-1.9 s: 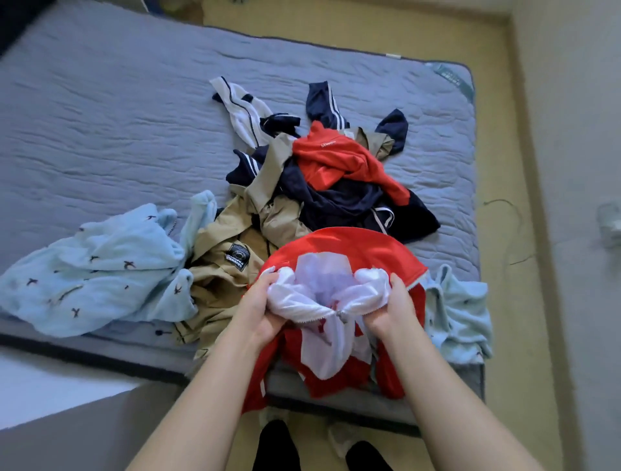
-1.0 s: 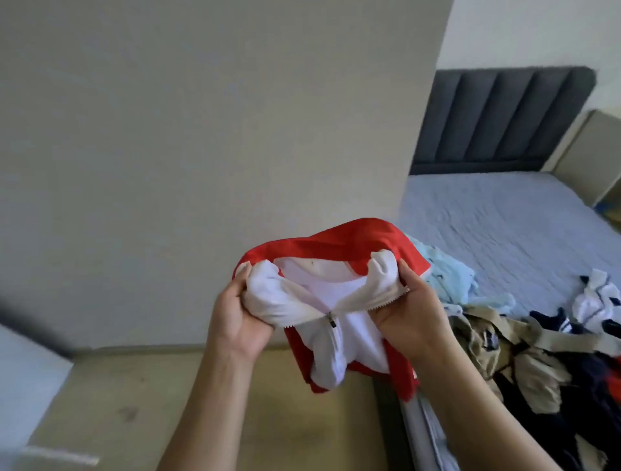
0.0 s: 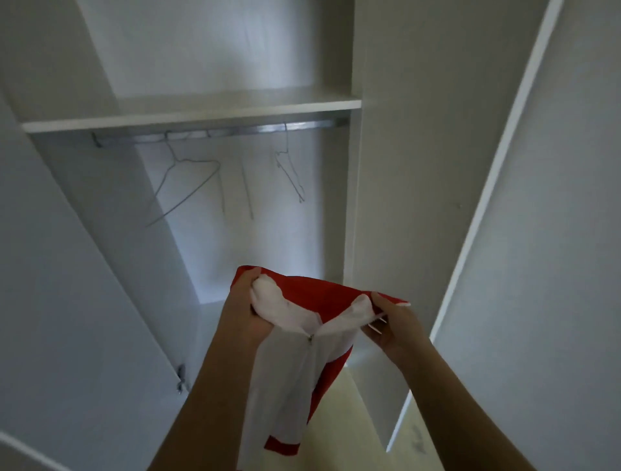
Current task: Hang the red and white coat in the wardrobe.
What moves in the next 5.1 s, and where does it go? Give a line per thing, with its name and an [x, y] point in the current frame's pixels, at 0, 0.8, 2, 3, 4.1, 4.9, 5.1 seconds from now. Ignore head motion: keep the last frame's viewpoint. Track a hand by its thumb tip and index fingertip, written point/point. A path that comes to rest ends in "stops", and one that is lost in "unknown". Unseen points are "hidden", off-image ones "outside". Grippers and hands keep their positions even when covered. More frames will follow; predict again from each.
red and white zip jacket: [301, 345] [236, 249] [266, 277] [233, 293] [315, 289] [314, 235] [310, 220]
white wire hanger: [289, 173] [276, 163] [303, 206] [248, 235] [319, 194] [312, 177] [310, 171]
grey wire hanger: [247, 189] [247, 189] [247, 189] [247, 189] [247, 189] [247, 189] [242, 174]
left hand: [257, 272]/[263, 271] [238, 206]/[237, 214] [270, 217]/[268, 225] [197, 191]/[198, 195] [273, 209]/[274, 222] [263, 191]/[264, 182] [264, 176]/[266, 163]
right hand: [369, 298]/[368, 299] [296, 182]/[303, 177] [319, 229]/[318, 229] [281, 251]/[283, 277] [299, 197]/[299, 214] [311, 187]/[314, 197] [308, 177]/[308, 182]

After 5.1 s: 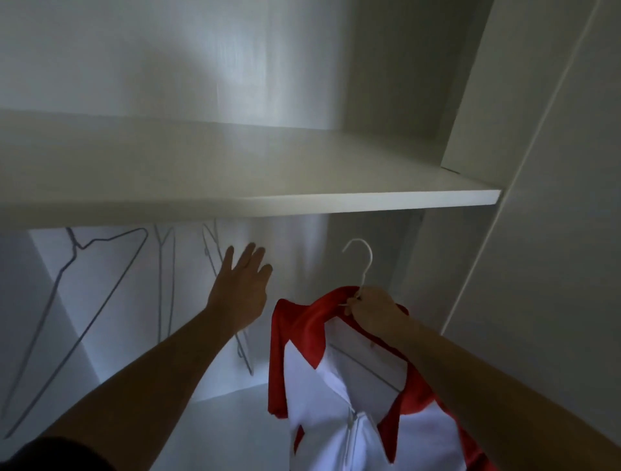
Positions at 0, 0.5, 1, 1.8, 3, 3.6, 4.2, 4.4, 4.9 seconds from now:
red and white zip jacket: [357, 393] [333, 312] [328, 316] [309, 310] [301, 329] [317, 320] [314, 311] [311, 306] [309, 324]
white wire hanger: [361, 296] [334, 211] [321, 223] [314, 232] stops
grey wire hanger: [215, 262] [219, 320] [224, 306] [224, 306] [224, 306] [229, 291] [240, 274] [226, 274] [194, 266]
left hand: [263, 285]/[266, 258] [252, 221]/[244, 188] [246, 226]/[245, 188] [308, 306]/[298, 303] [296, 327]/[289, 324] [298, 335]/[294, 335] [334, 320]/[333, 322] [339, 310]/[344, 323] [298, 243]/[280, 240]
right hand: [349, 298]/[344, 303] [326, 223]/[324, 228] [313, 233]/[314, 237] [337, 310]/[335, 306] [297, 332]/[295, 329] [309, 258]/[309, 261] [346, 266]/[346, 266] [350, 264]/[350, 275] [352, 251]/[354, 265]

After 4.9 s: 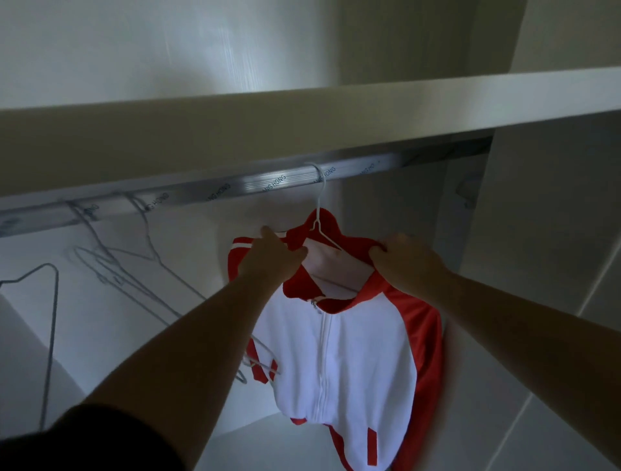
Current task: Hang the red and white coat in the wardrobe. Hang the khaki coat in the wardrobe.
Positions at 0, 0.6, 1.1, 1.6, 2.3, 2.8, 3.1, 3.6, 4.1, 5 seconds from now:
red and white zip jacket: [335, 340] [328, 338] [331, 344] [326, 348] [329, 354] [343, 384] [321, 385] [321, 385] hidden hidden
white wire hanger: [318, 226] [315, 226] [318, 228] [316, 227] [313, 225] [309, 205] [331, 224] hidden hidden hidden
left hand: [299, 243]/[277, 242] [270, 227]/[274, 242] [214, 273]/[222, 270] [249, 266]/[246, 258] [280, 249]/[288, 239] [340, 312]/[337, 284] outside unknown
right hand: [376, 244]/[381, 264] [351, 230]/[343, 230] [330, 230]/[322, 228] [327, 240]/[331, 238] [390, 291]/[386, 294] [445, 347]/[425, 340] outside unknown

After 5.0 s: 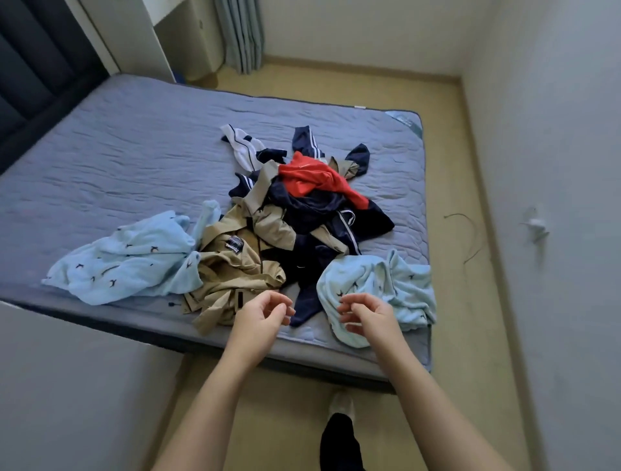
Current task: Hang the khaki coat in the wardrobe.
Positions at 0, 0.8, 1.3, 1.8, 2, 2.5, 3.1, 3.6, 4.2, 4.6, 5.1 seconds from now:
khaki coat with black sleeves: [231, 267] [231, 267] [237, 268] [238, 268] [247, 261] [275, 234] [277, 207] [259, 130] [273, 105] [264, 78] [282, 52]
left hand: [281, 306]/[291, 306] [263, 274]/[267, 273] [240, 286]/[242, 284] [263, 267]/[256, 273] [272, 250]/[275, 256] [282, 195]/[291, 201] [258, 123]/[279, 135] outside outside outside outside
right hand: [354, 308]/[340, 304] [308, 275]/[299, 274] [274, 283]/[270, 266] [275, 281]/[270, 265] [280, 269]/[275, 247] [295, 222]/[299, 224] [278, 158]/[271, 151] outside outside outside outside

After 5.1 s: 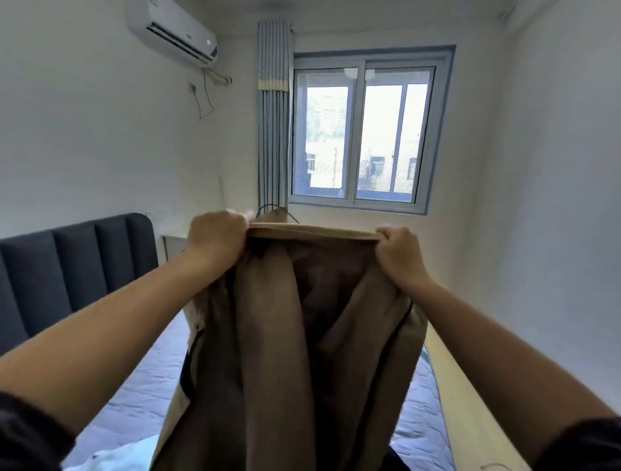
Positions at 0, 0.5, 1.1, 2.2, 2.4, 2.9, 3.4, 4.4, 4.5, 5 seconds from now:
khaki coat with black sleeves: [301, 350] [312, 363] [276, 343] [284, 399] [272, 387] [299, 375] outside outside outside outside
left hand: [235, 221]/[241, 226] [212, 254]/[205, 253] [182, 233]/[189, 235] [183, 292]/[191, 288] [173, 251]/[175, 250] [271, 246]/[271, 238] [279, 450]/[278, 438] outside outside outside
right hand: [383, 241]/[379, 252] [388, 253]/[399, 241] [431, 238]/[422, 240] [385, 320]/[365, 306] [372, 286]/[352, 281] [361, 246]/[354, 248] [332, 452]/[335, 434] outside outside outside

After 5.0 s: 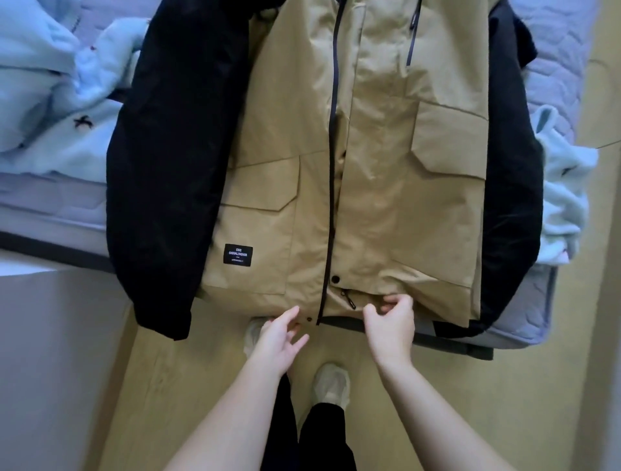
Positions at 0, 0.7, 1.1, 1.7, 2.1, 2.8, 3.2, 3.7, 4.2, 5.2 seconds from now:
khaki coat with black sleeves: [325, 170] [333, 181] [331, 182] [341, 202] [348, 198] [349, 199] [345, 200] [342, 201] [340, 170] [334, 144]
left hand: [301, 310]/[294, 312] [285, 310]/[290, 305] [308, 314]/[312, 312] [337, 292]/[321, 311] [345, 273]/[338, 290] [357, 283]/[344, 322] [348, 291]/[338, 317] [341, 293]/[327, 335] [326, 278]/[302, 317] [321, 292]/[283, 317]
right hand: [369, 303]/[384, 298] [373, 266]/[370, 260] [361, 275]/[363, 276] [353, 315]/[354, 302] [368, 314]/[373, 302] [379, 305]/[387, 294] [368, 301]/[371, 287] [362, 292]/[365, 286] [347, 314]/[367, 301] [339, 295]/[345, 296]

